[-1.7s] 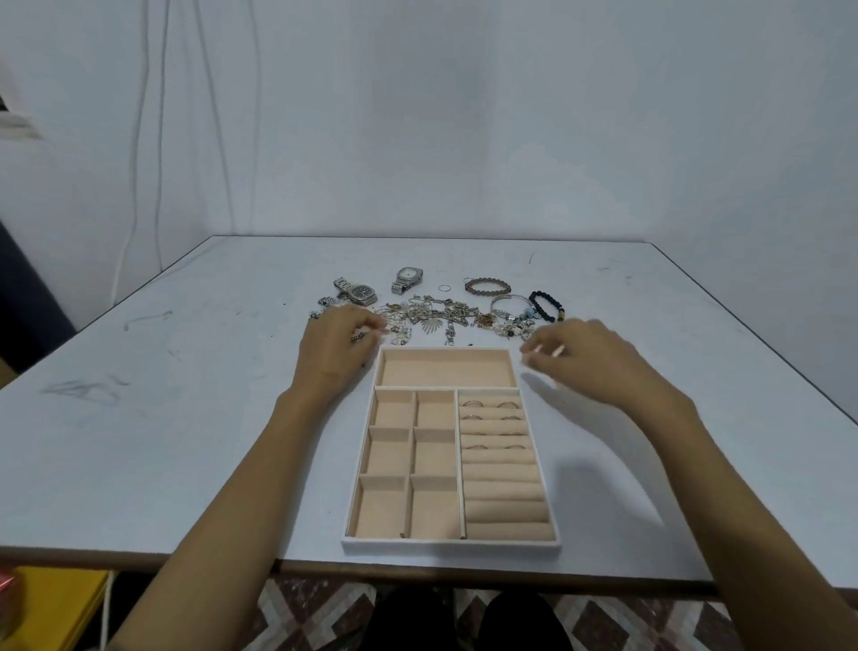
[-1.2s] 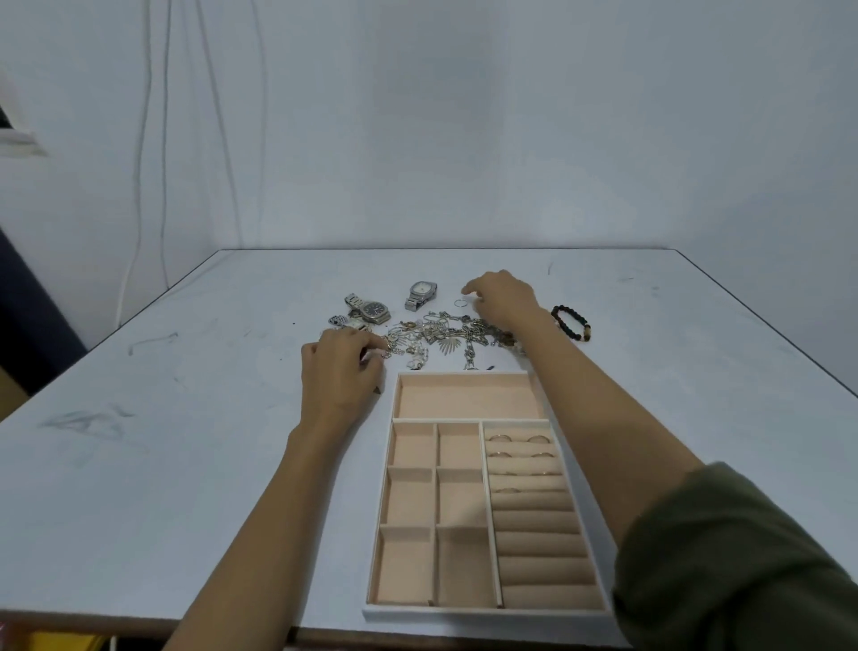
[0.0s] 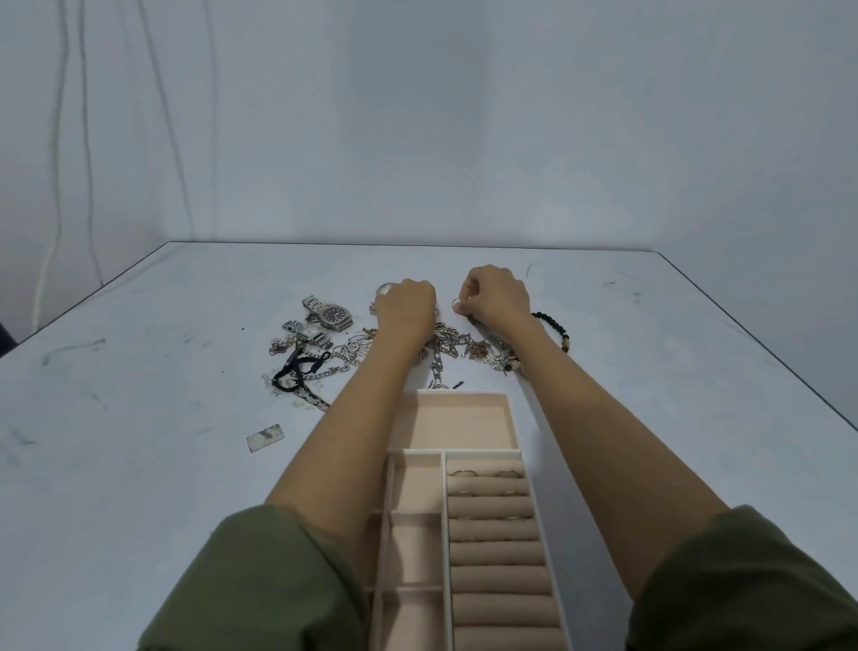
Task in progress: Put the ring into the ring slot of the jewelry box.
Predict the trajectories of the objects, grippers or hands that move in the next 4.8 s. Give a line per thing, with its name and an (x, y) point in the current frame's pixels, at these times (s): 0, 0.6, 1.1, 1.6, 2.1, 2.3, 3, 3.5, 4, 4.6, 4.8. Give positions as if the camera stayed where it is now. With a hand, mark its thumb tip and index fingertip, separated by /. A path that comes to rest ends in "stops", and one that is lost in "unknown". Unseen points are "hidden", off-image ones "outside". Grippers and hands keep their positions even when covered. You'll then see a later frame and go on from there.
thin silver ring: hidden (434, 310) (422, 418) (451, 502) (451, 492) (452, 498) (463, 541) (475, 556) stops
thin metal ring: (457, 306) (489, 320) (513, 436) (517, 549) stops
left hand: (424, 305)/(424, 296) (435, 307)/(432, 305) (419, 415)/(417, 410) (455, 494)/(452, 475) (452, 487)/(450, 477) (456, 493)/(454, 480) (472, 540)/(468, 523) (495, 570)/(490, 560) (484, 562)/(493, 556) (449, 503)/(456, 495) (334, 382)/(349, 370)
right hand: (460, 307)/(465, 304) (492, 322)/(496, 314) (522, 431)/(518, 422) (516, 554)/(520, 562) (524, 541)/(517, 545) (519, 544)/(516, 533) (555, 532)/(547, 459) (560, 536)/(550, 453) (568, 553)/(549, 454) (548, 516)/(551, 453) (549, 517)/(551, 452)

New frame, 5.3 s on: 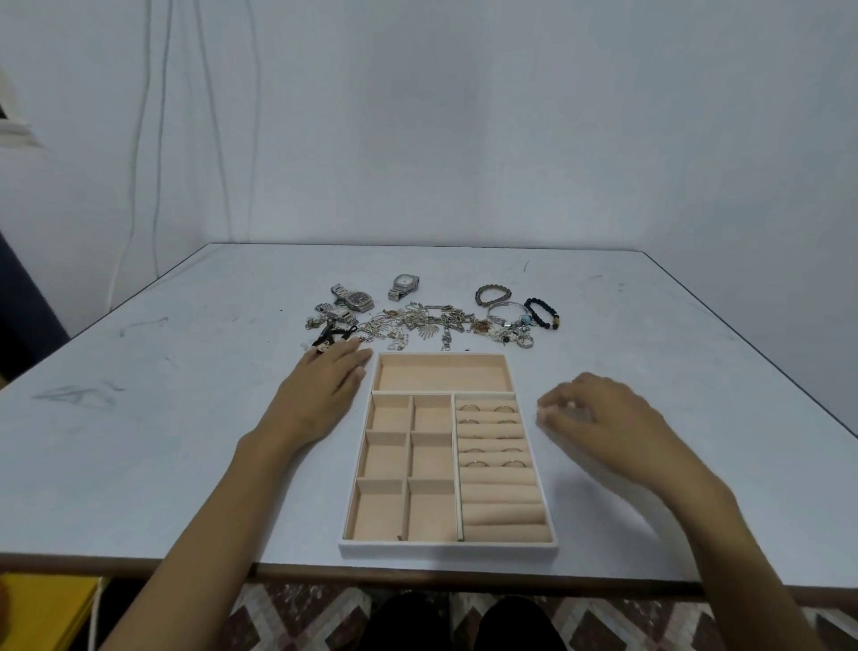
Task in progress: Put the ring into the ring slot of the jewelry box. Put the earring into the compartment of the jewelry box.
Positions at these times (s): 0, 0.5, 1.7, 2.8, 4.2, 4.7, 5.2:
thin curved pale earring: hidden hidden (487, 314) (496, 305) (494, 310) (479, 311) (463, 298)
dark silver cluster earring: hidden hidden (484, 306) (501, 298) (500, 305) (492, 303) (475, 301)
left hand: (358, 366)/(368, 347) (358, 366)/(369, 348) (411, 311)/(417, 302) (440, 324)/(453, 327) (491, 316)/(489, 313) (473, 300)/(472, 305) (455, 290)/(457, 287)
right hand: (540, 411)/(532, 404) (495, 315)/(490, 314) (489, 285)/(485, 286) (509, 273)/(503, 278) (494, 284)/(489, 285) (501, 282)/(495, 284) (479, 298)/(478, 304)

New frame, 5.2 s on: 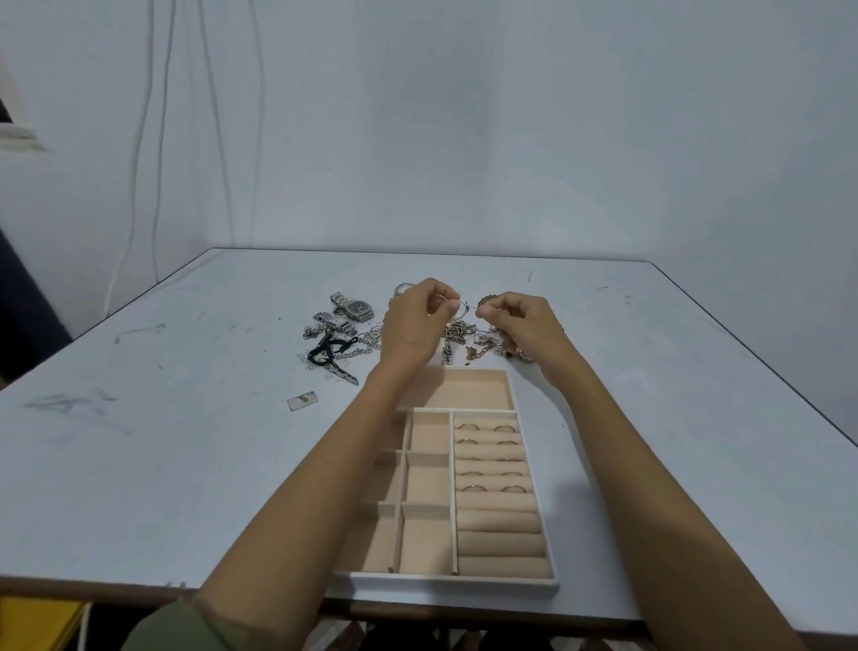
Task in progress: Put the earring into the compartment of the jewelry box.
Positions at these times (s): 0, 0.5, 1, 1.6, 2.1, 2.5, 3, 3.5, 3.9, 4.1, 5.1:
thin curved pale earring: (464, 310) (468, 318) (469, 322) (469, 326) (464, 323) (459, 321) (461, 320) (461, 327) (460, 325) (460, 325) (460, 332)
dark silver cluster earring: (476, 313) (474, 318) (476, 322) (475, 325) (472, 325) (470, 323) (473, 323) (469, 331) stops
left hand: (455, 301)/(457, 299) (467, 312)/(468, 313) (470, 317)/(470, 314) (471, 328)/(467, 323) (459, 315)/(456, 313) (455, 316)/(456, 322) (459, 316)/(461, 320) (456, 317)/(457, 322) (456, 316)/(457, 319) (457, 320)/(459, 321) (442, 327)/(454, 332)
right hand: (480, 310)/(479, 317) (476, 301)/(474, 308) (477, 302)/(476, 310) (479, 305)/(477, 313) (476, 332)/(478, 338) (479, 323)/(480, 327) (483, 314)/(484, 314) (475, 317)/(475, 320) (470, 316)/(467, 317) (468, 318)/(462, 318) (480, 330)/(475, 333)

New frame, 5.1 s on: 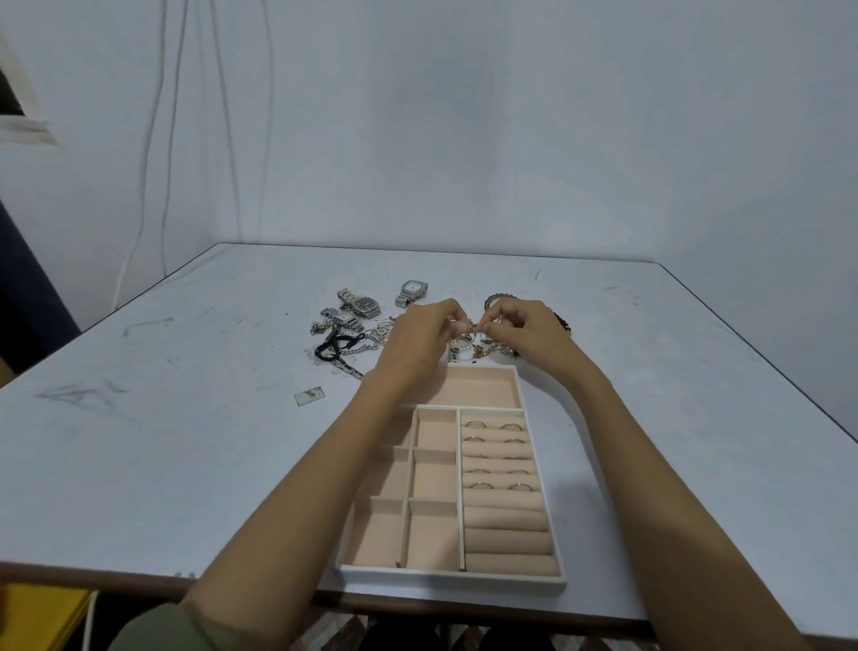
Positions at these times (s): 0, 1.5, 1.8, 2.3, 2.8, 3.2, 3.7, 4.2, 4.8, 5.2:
thin curved pale earring: (468, 330) (460, 325) (460, 324) (459, 324) (457, 320) (459, 320) (459, 317) (453, 310) (428, 328) (407, 335)
dark silver cluster earring: (476, 332) (467, 328) (467, 326) (465, 327) (463, 324) (467, 323) (473, 323) (462, 321) (494, 312) (504, 304)
left hand: (449, 325)/(462, 329) (452, 315)/(455, 322) (453, 313)/(457, 320) (457, 312)/(456, 317) (454, 303)/(454, 311) (459, 307)/(457, 313) (453, 302)/(453, 310) (444, 299)/(448, 305) (419, 306)/(423, 310) (404, 319)/(409, 308)
right hand: (488, 328)/(483, 332) (469, 321)/(467, 317) (470, 316)/(465, 314) (467, 323)/(465, 318) (472, 321)/(471, 317) (470, 314)/(470, 314) (480, 314)/(480, 317) (457, 318)/(460, 324) (496, 293)/(495, 306) (503, 285)/(517, 300)

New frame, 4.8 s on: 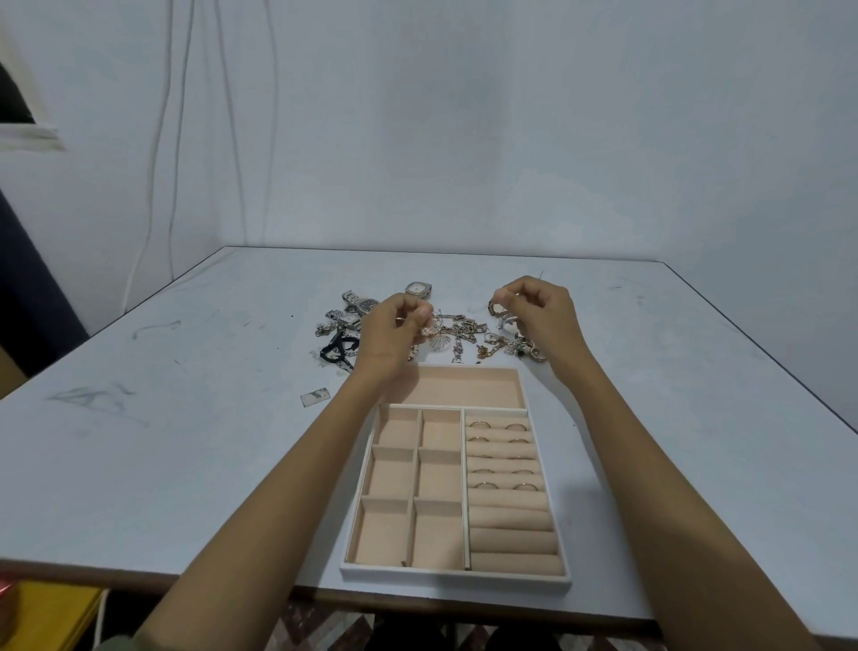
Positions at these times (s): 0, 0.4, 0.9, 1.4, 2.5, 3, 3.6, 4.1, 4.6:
thin curved pale earring: (432, 329) (411, 336) (401, 425) (407, 431) (397, 433) stops
dark silver cluster earring: (497, 313) (507, 305) (492, 311) (481, 324) (430, 428) (437, 431) stops
left hand: (423, 307)/(427, 311) (408, 320)/(413, 309) (402, 404)/(407, 395) (412, 417)/(418, 412) (364, 389)/(369, 364) stops
right hand: (499, 294)/(498, 306) (507, 286)/(521, 300) (488, 293)/(505, 307) (475, 302)/(495, 316) (424, 415)/(437, 422) (435, 416)/(443, 427) (435, 433)/(427, 431) (520, 344)/(521, 337) (526, 340)/(524, 347)

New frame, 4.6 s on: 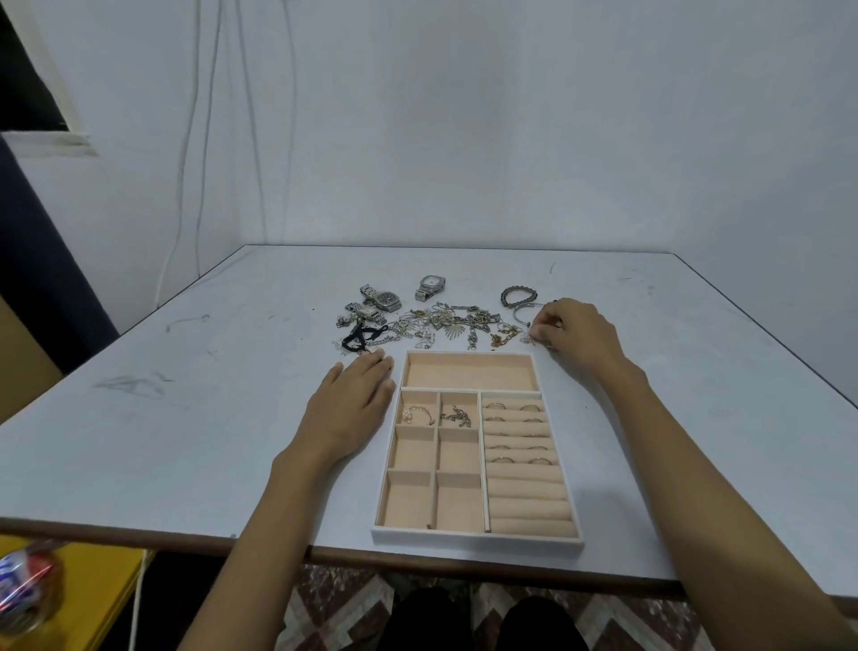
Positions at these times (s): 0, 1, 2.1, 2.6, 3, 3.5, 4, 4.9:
earring with black stone: hidden (547, 299) (404, 288) (384, 314) (430, 392) (425, 423) (423, 446) (419, 456)
thin silver dangling earring: hidden hidden (539, 330) (527, 311) (508, 322) (507, 322) (504, 326) (463, 392)
left hand: (387, 377)/(390, 353) (552, 313)/(539, 297) (401, 286)/(408, 284) (380, 315)/(388, 307) (423, 395)/(437, 380) (428, 419)/(432, 414) (430, 448)/(426, 444) (397, 392)/(410, 379)
right hand: (539, 329)/(537, 335) (546, 279)/(543, 282) (549, 328)/(543, 331) (534, 303)/(532, 303) (510, 314)/(511, 311) (515, 313)/(516, 310) (509, 316)/(508, 313) (464, 374)/(463, 372)

